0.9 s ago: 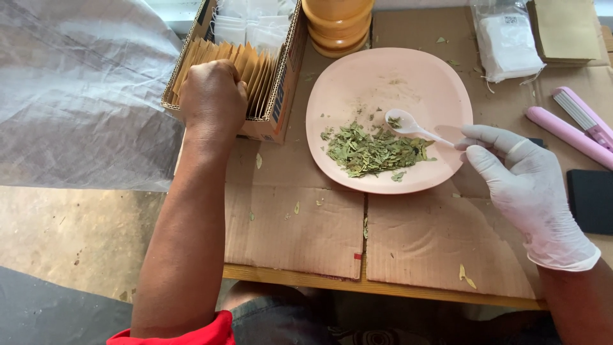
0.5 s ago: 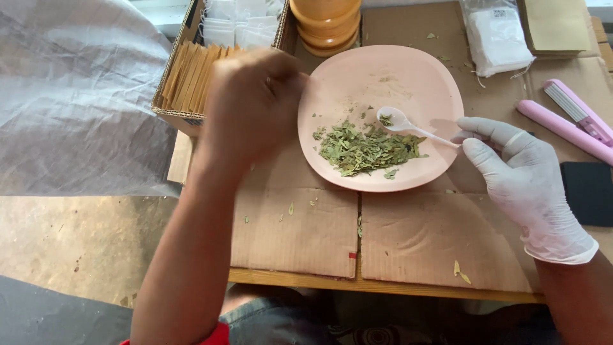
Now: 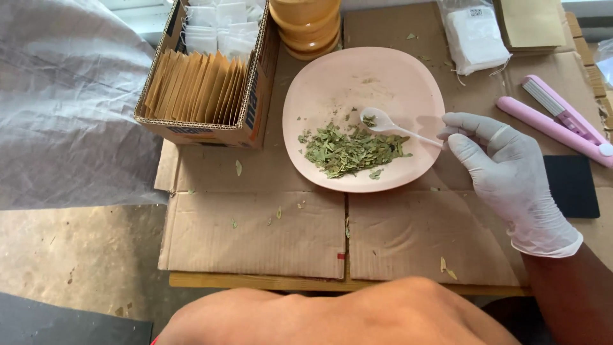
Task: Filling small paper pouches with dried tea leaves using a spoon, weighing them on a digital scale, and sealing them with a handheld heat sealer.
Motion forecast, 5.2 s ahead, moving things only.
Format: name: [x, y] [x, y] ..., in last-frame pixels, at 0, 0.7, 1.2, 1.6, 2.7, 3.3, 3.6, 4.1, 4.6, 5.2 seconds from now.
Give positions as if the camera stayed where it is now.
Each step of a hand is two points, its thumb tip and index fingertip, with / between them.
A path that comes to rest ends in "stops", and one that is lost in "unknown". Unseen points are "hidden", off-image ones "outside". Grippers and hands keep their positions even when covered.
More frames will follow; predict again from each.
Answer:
white tea pouch with leaves inside: hidden hidden hidden hidden hidden [205, 43] [202, 36] [207, 28] [343, 145] [385, 161]
left hand: [360, 153]/[378, 165] [350, 150]/[364, 166] [328, 192]/[350, 206] [169, 14]/[177, 26] unknown
right hand: [451, 139]/[445, 117] [449, 139]/[443, 121] [454, 138]/[443, 120] [458, 135]/[451, 115] [473, 143]/[466, 126] [461, 137]/[457, 117] [459, 138]/[451, 120] [445, 155]/[439, 133] [418, 177]/[410, 148] [399, 179]/[399, 142]

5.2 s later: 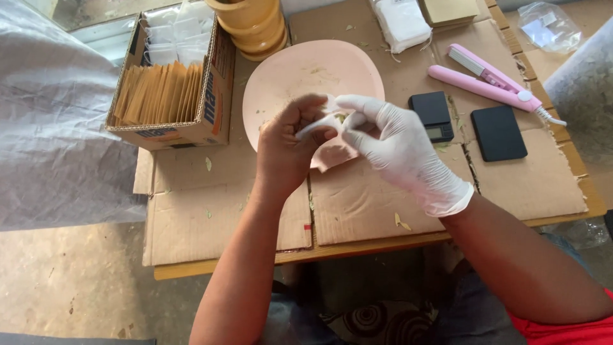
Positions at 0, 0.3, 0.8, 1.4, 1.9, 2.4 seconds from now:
white tea pouch with leaves inside: [324, 122] [321, 112] [339, 125] [338, 132] [342, 137] [327, 134]
left hand: [336, 131]/[320, 98] [329, 140]/[297, 94] [338, 144]/[313, 96] [327, 152]/[325, 127] [334, 153]/[328, 126] [317, 135]/[316, 136]
right hand: [339, 136]/[332, 103] [335, 116]/[332, 86] [346, 113]/[345, 84] [343, 119]/[344, 93] [347, 122]/[344, 97] [389, 108]/[381, 90]

